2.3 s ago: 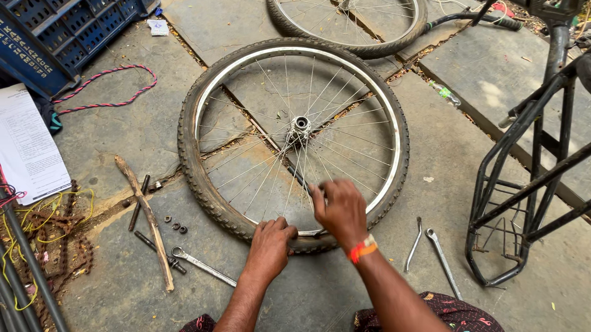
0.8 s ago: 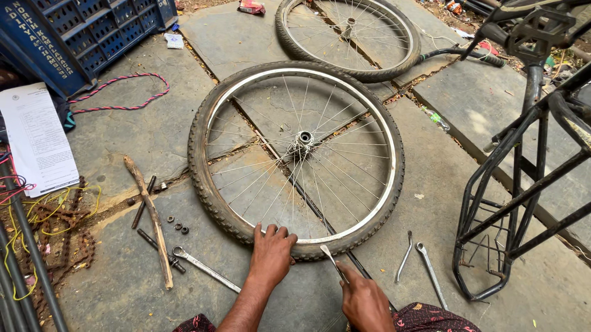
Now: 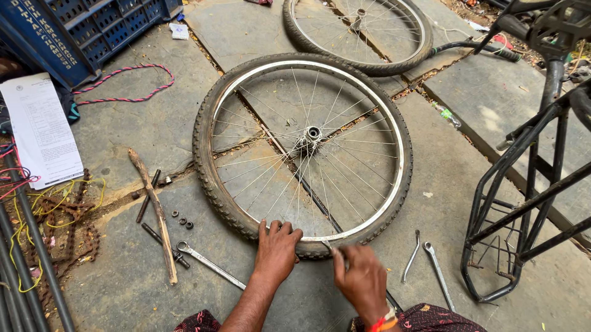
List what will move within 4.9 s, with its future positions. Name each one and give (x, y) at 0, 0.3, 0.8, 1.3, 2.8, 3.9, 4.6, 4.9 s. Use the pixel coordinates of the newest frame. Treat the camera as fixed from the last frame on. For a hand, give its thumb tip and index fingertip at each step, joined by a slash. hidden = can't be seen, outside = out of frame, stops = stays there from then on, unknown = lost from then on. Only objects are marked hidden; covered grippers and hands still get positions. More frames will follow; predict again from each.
flat metal tire lever: (335, 253) (331, 225) (345, 236) (343, 267) (337, 260) (355, 256) (345, 270) (337, 264)
left hand: (295, 259)/(298, 236) (295, 261)/(296, 236) (290, 260)/(292, 235) (297, 259)/(298, 232) (289, 249)/(304, 246) (287, 259)/(290, 238) (303, 260)/(302, 242) (300, 260)/(299, 239)
right hand: (337, 253)/(341, 250) (319, 177)/(326, 186) (350, 221)/(365, 236) (349, 287)/(342, 285) (346, 275)/(342, 265) (361, 265)/(369, 259) (358, 286)/(353, 274) (348, 288)/(344, 267)

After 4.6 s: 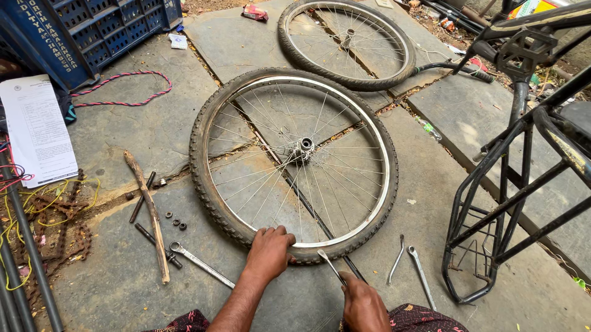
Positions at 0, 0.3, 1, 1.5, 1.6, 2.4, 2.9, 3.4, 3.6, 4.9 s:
flat metal tire lever: (334, 269) (327, 264) (333, 242) (337, 228) (346, 238) (346, 274) (318, 266) (316, 265) (313, 250) (348, 269)
left hand: (294, 259)/(294, 242) (291, 259)/(291, 239) (291, 258)/(291, 239) (291, 255)/(291, 242) (290, 256)/(291, 241) (262, 244)/(275, 231) (280, 257)/(280, 238) (281, 259)/(279, 237) (282, 258)/(280, 237) (290, 253)/(302, 244)
right hand: (346, 285)/(342, 274) (337, 287)/(333, 267) (318, 221)/(322, 216) (344, 181)/(348, 195) (358, 202)/(366, 217) (356, 295)/(354, 278) (328, 288)/(326, 270) (322, 277)/(322, 271) (314, 247)/(317, 239) (352, 291)/(349, 286)

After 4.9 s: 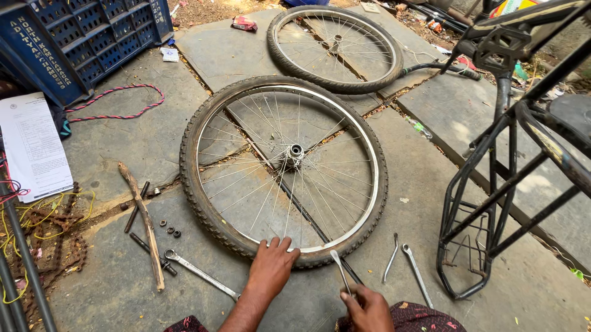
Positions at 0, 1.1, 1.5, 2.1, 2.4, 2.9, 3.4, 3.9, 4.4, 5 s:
flat metal tire lever: (343, 274) (315, 268) (307, 254) (319, 233) (345, 264) (329, 279) (319, 268) (316, 266) (315, 240) (331, 248)
left hand: (283, 260)/(295, 251) (271, 264)/(280, 251) (275, 264)/(280, 250) (278, 269)/(278, 246) (273, 267)/(274, 246) (291, 275)/(280, 254) (291, 271)/(280, 250) (291, 271)/(280, 248) (292, 266)/(284, 247) (284, 262)/(288, 248)
right hand: (347, 296)/(344, 291) (326, 290)/(325, 269) (302, 255)/(306, 250) (311, 192)/(322, 205) (353, 273)/(362, 283) (335, 296)/(332, 275) (334, 288)/(325, 267) (322, 281)/(318, 265) (302, 191)/(305, 199) (335, 243)/(347, 246)

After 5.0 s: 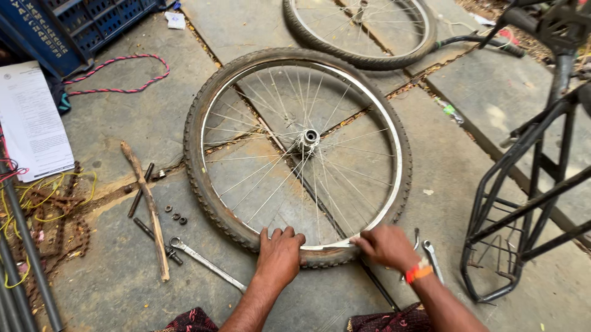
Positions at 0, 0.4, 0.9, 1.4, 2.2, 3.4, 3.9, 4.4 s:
flat metal tire lever: (348, 244) (352, 278) (338, 281) (326, 268) (324, 240) (345, 271) (335, 272) (333, 267)
left hand: (297, 259)/(302, 243) (308, 277)/(306, 247) (290, 270)/(282, 245) (294, 265)/(291, 242) (296, 274)/(291, 240) (298, 277)/(300, 246) (305, 278)/(296, 248) (303, 277)/(297, 245)
right hand: (353, 240)/(365, 243) (365, 296)/(355, 306) (345, 299)/(346, 286) (338, 290)/(333, 272) (307, 192)/(312, 194) (350, 292)/(341, 286) (343, 289)/(341, 274) (357, 285)/(340, 269)

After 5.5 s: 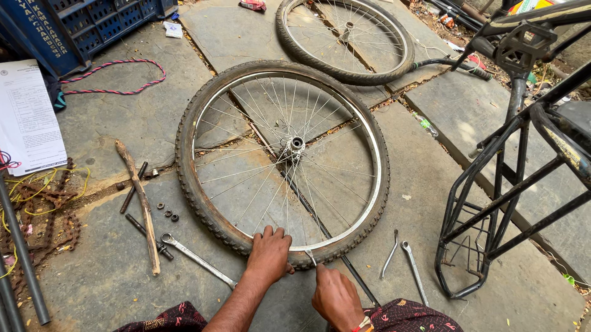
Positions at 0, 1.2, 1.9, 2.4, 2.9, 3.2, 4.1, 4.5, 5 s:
flat metal tire lever: (315, 263) (333, 250) (330, 271) (326, 266) (321, 264) (320, 258) (344, 251) (346, 274) (334, 262)
right hand: (326, 280)/(323, 276) (339, 251)/(345, 255) (338, 286)/(335, 274) (340, 279)/(334, 278) (333, 283)/(332, 274) (326, 262)/(331, 265) (358, 230)/(369, 250) (356, 290)/(348, 294) (351, 277)/(342, 265)

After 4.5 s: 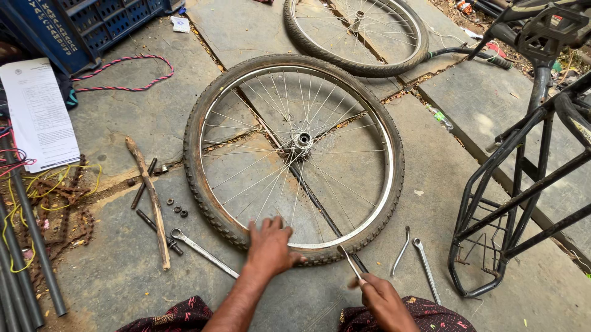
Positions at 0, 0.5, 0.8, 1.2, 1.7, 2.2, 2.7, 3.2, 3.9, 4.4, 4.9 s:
flat metal tire lever: (354, 267) (341, 256) (337, 249) (330, 255) (326, 248) (329, 226) (336, 254) (341, 268) (329, 261) (331, 267) (326, 266)
left hand: (302, 263)/(291, 234) (301, 264)/(297, 240) (293, 264)/(293, 241) (291, 265)/(291, 239) (289, 265)/(290, 239) (289, 262)/(288, 241) (282, 258)/(283, 241) (277, 262)/(269, 235) (293, 260)/(283, 243) stops
right hand: (363, 284)/(355, 287) (358, 271)/(349, 258) (354, 255)/(350, 253) (344, 283)/(341, 257) (342, 248)/(340, 252) (322, 177)/(329, 188) (344, 269)/(355, 268) (353, 278)/(351, 274) (342, 281)/(338, 265) (335, 281)/(329, 274) (328, 279)/(321, 275)

